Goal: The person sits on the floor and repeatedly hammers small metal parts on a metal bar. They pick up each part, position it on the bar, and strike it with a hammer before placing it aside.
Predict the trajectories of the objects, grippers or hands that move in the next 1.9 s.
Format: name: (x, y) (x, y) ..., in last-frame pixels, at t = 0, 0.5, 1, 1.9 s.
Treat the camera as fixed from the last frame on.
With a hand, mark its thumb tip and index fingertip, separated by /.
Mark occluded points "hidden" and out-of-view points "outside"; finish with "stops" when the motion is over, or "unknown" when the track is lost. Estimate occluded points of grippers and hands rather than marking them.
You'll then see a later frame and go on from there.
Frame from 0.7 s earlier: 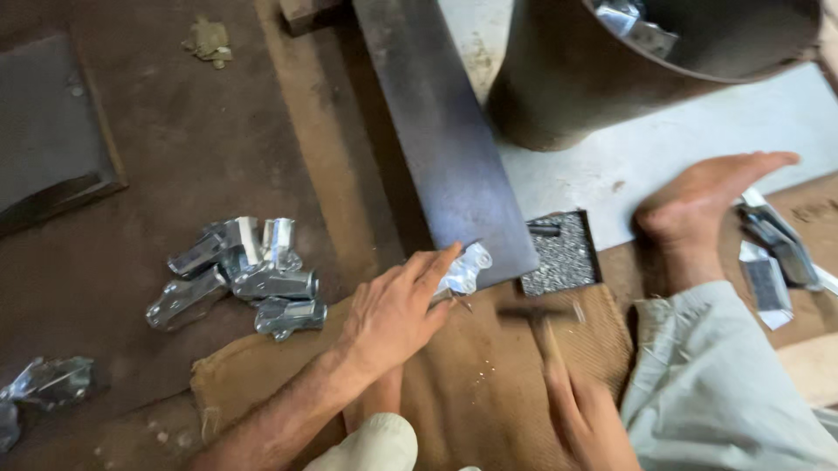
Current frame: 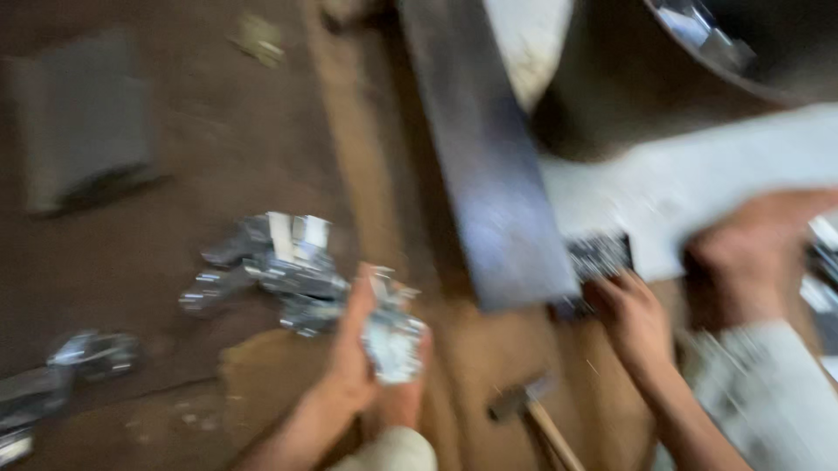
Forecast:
wooden-handled hammer: (538, 419) hidden hidden (605, 345)
shiny metal bracket: (392, 332) (404, 292) (416, 253) (474, 248)
left hand: (358, 282)/(390, 296) (293, 215)/(328, 228) (414, 216)/(421, 227) (485, 225)/(463, 233)

